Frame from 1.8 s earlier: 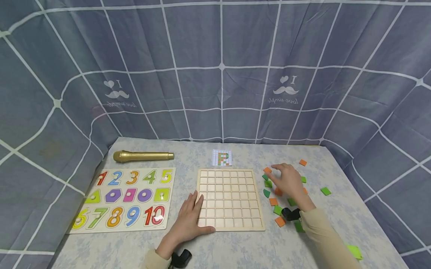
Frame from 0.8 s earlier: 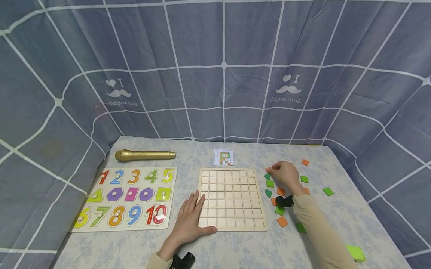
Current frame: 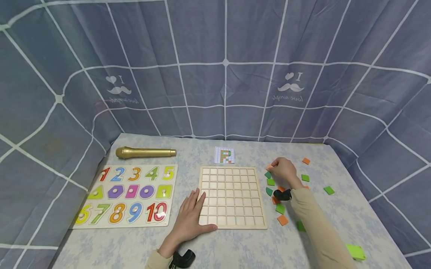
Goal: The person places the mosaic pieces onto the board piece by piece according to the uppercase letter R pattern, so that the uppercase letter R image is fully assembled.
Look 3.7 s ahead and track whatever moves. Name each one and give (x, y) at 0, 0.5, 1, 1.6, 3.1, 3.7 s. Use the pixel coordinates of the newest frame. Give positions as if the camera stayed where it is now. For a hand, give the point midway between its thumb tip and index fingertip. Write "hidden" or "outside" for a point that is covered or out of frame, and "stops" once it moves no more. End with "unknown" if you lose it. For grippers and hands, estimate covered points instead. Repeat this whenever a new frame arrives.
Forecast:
orange square tile: (269, 167) (269, 166) (245, 168) (225, 175) (221, 178) (221, 178)
right hand: (268, 169) (267, 168) (243, 170) (223, 177) (219, 178) (225, 175)

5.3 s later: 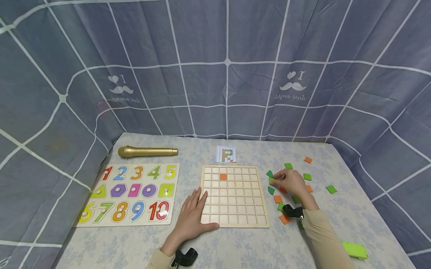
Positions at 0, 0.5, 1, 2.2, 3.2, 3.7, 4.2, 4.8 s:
green square tile: (272, 181) (272, 180) (263, 178) (222, 183) stops
right hand: (270, 181) (271, 183) (261, 181) (220, 184) (228, 182) (257, 177) (275, 180) (280, 187)

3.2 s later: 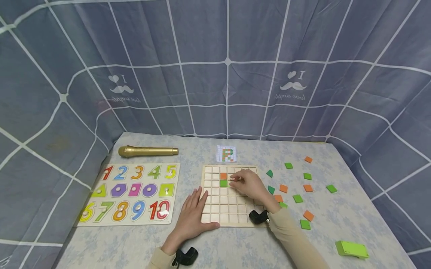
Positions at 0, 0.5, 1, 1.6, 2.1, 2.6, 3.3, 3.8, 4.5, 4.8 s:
orange square tile: (284, 188) hidden hidden (284, 188) (284, 188) (283, 186) (239, 186) (224, 189) stops
right hand: (228, 182) (257, 176) (275, 180) (280, 186) (281, 190) (279, 188) (237, 190) (221, 190) stops

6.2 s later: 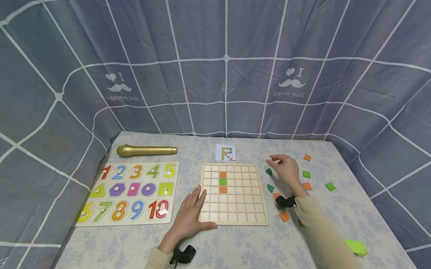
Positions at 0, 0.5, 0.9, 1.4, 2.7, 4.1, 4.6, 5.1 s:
green square tile: (288, 163) (288, 163) (287, 164) (286, 163) (228, 193) (222, 197) stops
right hand: (266, 159) (287, 159) (287, 163) (286, 164) (227, 195) (221, 199) (231, 193) (261, 187)

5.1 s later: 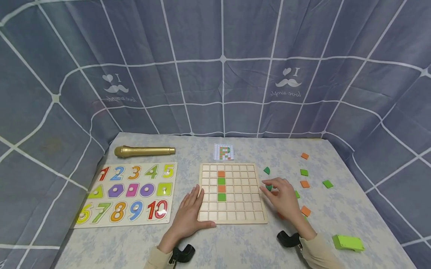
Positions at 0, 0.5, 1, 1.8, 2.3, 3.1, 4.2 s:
orange square tile: (275, 195) (275, 195) (275, 194) (274, 193) (240, 200) (222, 204) (221, 205)
right hand: (259, 186) (269, 190) (270, 192) (269, 195) (237, 203) (219, 206) (221, 208)

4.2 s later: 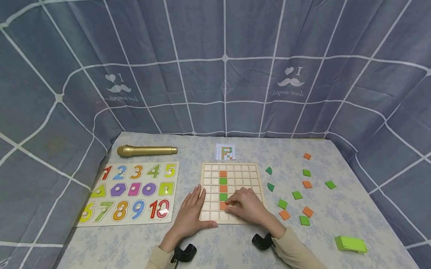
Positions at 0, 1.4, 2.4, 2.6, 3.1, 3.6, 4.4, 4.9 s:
green square tile: (282, 204) (282, 204) (283, 202) (283, 202) (275, 202) (235, 208) (223, 214) (223, 215)
right hand: (223, 208) (280, 196) (279, 204) (279, 204) (271, 205) (234, 212) (222, 216) (223, 217)

